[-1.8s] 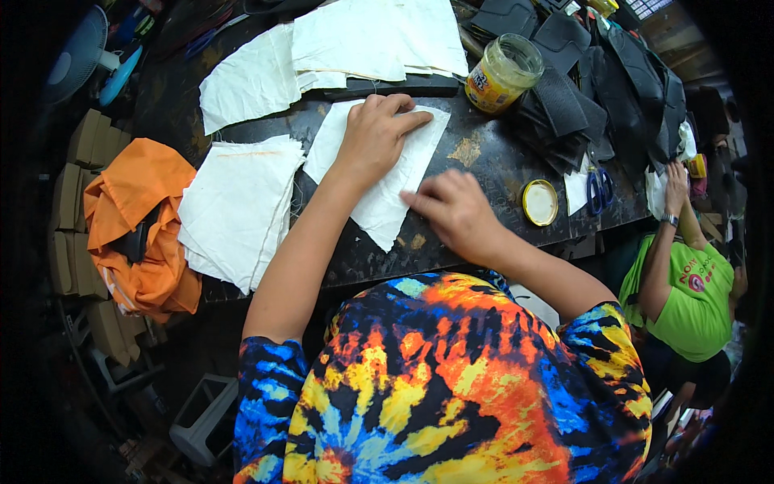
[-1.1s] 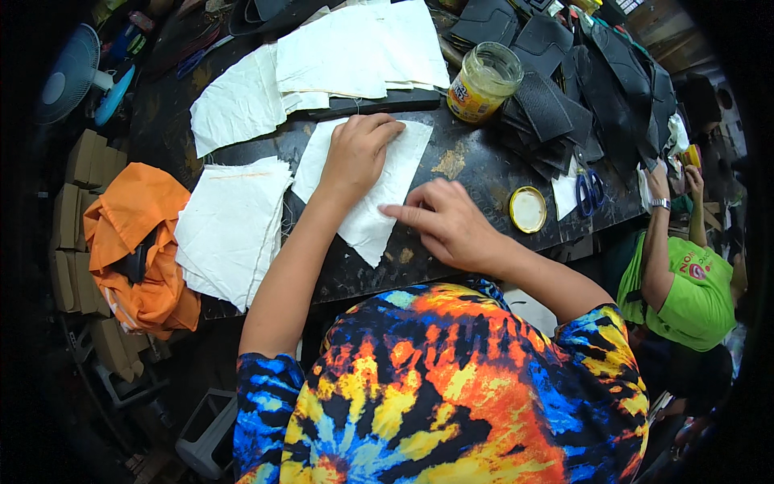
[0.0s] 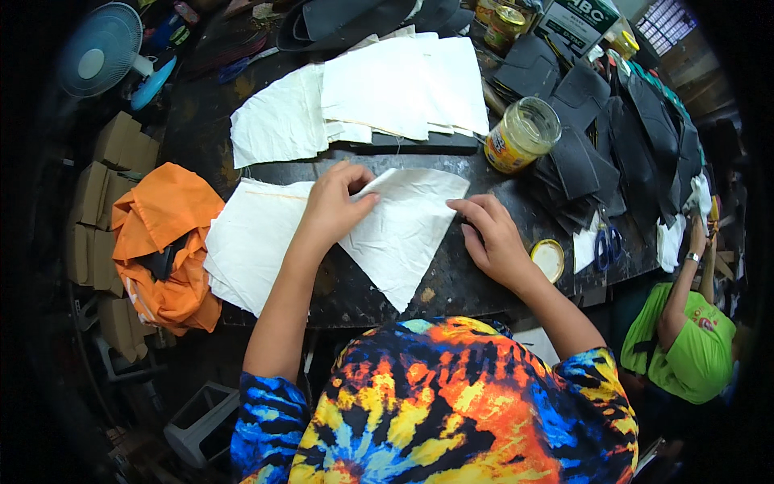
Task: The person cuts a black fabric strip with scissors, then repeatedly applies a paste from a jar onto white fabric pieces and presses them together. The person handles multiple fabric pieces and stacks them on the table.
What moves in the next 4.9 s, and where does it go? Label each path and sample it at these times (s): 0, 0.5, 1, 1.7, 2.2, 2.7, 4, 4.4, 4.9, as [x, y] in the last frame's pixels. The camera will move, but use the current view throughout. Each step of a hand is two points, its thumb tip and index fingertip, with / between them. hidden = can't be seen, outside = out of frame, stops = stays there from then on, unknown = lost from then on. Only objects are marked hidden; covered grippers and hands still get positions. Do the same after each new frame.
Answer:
white fabric piece: [402, 230] [355, 96] stops
white fabric piece with orange stripe: [252, 240] [252, 240] [273, 251] [382, 215] stops
left hand: [374, 197]/[368, 181] [305, 115]/[283, 90] [297, 214]/[290, 212] [401, 180]/[412, 155] [402, 191]/[421, 163] [403, 190]/[421, 162] [395, 187]/[404, 149] [351, 191]/[327, 152] [337, 188]/[326, 173]
right hand: [468, 231]/[454, 206] [466, 232]/[464, 195] [520, 173]/[532, 130] [548, 137]/[569, 122] [450, 182]/[433, 169] [425, 276]/[407, 265] [456, 184]/[438, 162] [461, 183]/[444, 163] [519, 165]/[538, 116]

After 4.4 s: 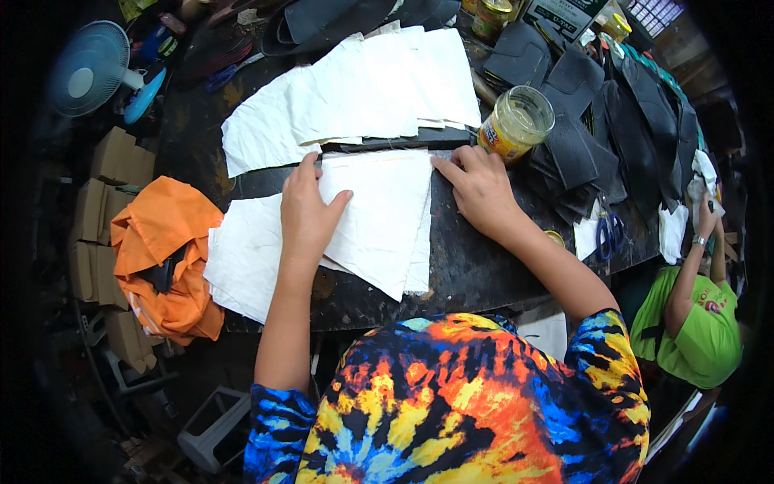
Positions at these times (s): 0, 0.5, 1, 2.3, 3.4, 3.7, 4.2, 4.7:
white fabric piece with orange stripe: [377, 218] [375, 217] [372, 216] [306, 83] [322, 98] stops
left hand: [345, 192]/[318, 154] [331, 190]/[319, 175] [321, 189]/[325, 181] [247, 75]/[234, 67] [404, 176]/[420, 162] [404, 173]/[419, 161] [397, 175]/[410, 151] [394, 189]/[405, 147]
right hand: [457, 178]/[438, 158] [514, 157]/[532, 105] [540, 126]/[562, 112] [455, 221]/[444, 191] [432, 244]/[411, 232] [415, 305]/[387, 292] [434, 259]/[404, 247] [455, 179]/[432, 160]

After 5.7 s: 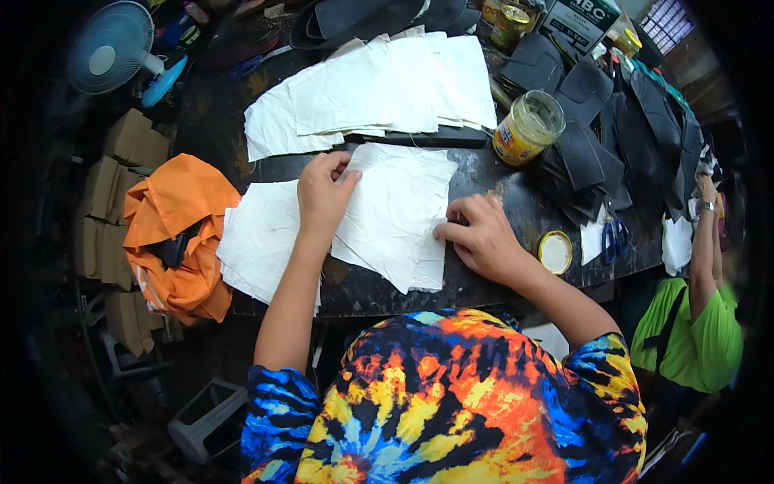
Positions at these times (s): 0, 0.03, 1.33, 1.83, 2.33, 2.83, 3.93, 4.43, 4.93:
white fabric piece: [393, 212] [394, 211] [305, 97] [305, 97] [305, 97] [305, 97] [305, 97] hidden hidden
white fabric piece: [427, 272] [427, 272] [427, 272] [427, 272] [427, 272] [427, 272] [356, 155] [277, 124] [277, 124]
left hand: [356, 174]/[349, 162] [355, 171]/[350, 160] [408, 189]/[415, 162] [415, 186]/[426, 155] [415, 185]/[427, 155] [416, 185]/[418, 151] [311, 136]/[308, 127] [272, 146]/[254, 127] [312, 206]/[314, 192]
right hand: [453, 238]/[436, 230] [455, 239]/[438, 229] [523, 182]/[529, 174] [457, 180]/[439, 166] [442, 291]/[420, 276] [457, 241]/[433, 229] [482, 215]/[461, 200] [462, 238]/[449, 208] [466, 231]/[455, 190]

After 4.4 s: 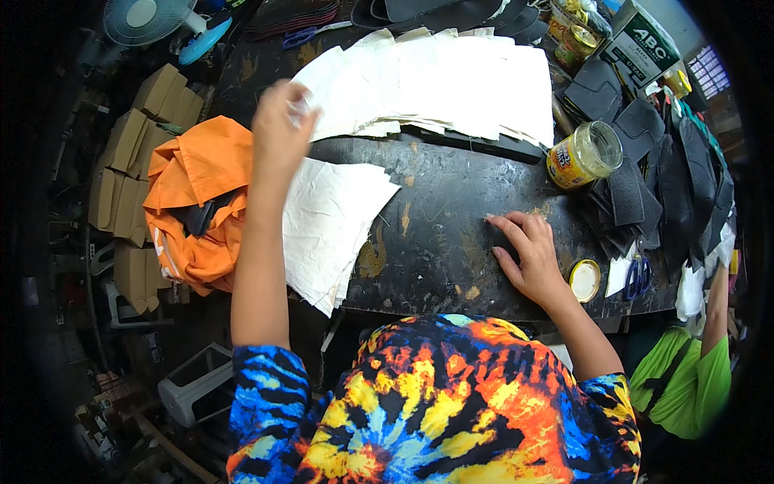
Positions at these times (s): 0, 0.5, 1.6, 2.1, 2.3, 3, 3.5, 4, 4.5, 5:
white fabric piece: [327, 227] [319, 225] [437, 213] stops
left hand: [320, 122]/[304, 100] [355, 192]/[358, 177] [482, 224]/[502, 188] [482, 232]/[506, 176] [483, 215]/[501, 169] [475, 196]/[496, 170] [475, 196]/[497, 169] [478, 194]/[496, 169] [467, 182]/[491, 152] [468, 185]/[489, 152]
right hand: [500, 250]/[493, 218] [507, 245]/[505, 202] [514, 189]/[524, 143] [563, 181]/[588, 146] [610, 143]/[633, 132] [522, 206]/[507, 187] [507, 232]/[494, 215] [474, 289]/[454, 270] [516, 231]/[491, 205] [523, 202]/[510, 175]

